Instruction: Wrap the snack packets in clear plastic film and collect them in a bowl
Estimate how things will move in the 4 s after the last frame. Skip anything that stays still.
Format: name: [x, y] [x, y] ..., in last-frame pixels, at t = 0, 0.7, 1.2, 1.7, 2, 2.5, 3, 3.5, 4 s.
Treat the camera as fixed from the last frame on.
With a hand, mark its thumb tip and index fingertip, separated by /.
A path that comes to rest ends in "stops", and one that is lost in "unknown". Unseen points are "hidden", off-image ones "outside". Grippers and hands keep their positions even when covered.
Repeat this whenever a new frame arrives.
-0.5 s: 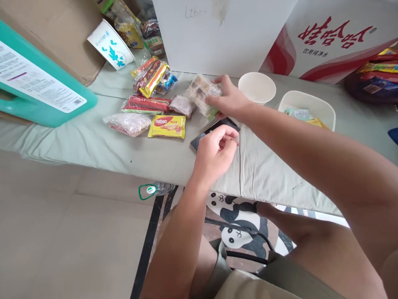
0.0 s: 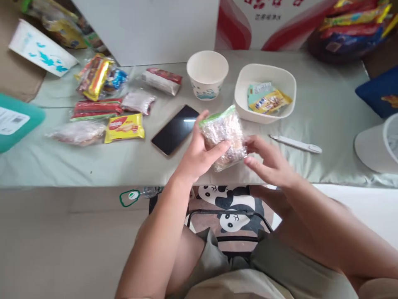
green-edged snack packet bundle in clear film: [223, 138] [247, 134] [249, 132] [227, 128] [250, 142] [247, 152] [248, 151] [241, 145] [235, 144]
white utility knife: [297, 144] [296, 145] [272, 154] [276, 140] [291, 139] stops
left hand: [232, 143]/[214, 110] [250, 149]/[242, 131] [252, 151]/[243, 132] [222, 127]/[209, 103] [251, 146]/[239, 122] [240, 151]/[234, 141] [194, 125]/[195, 131] [207, 131]/[204, 135] [195, 126]/[193, 135]
right hand: [244, 156]/[243, 146] [293, 145]/[283, 149] [262, 149]/[257, 165] [271, 142]/[270, 144] [259, 155]/[258, 144] [274, 163]/[270, 166] [284, 161]/[288, 168] [267, 158]/[267, 158] [271, 154]/[269, 157]

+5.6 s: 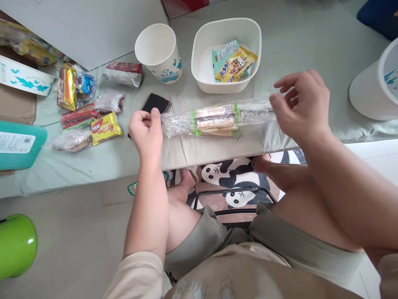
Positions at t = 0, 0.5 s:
left hand: [156, 108]/[153, 121] [188, 122]/[187, 128]
right hand: [268, 101]/[265, 96] [256, 110]/[257, 117]

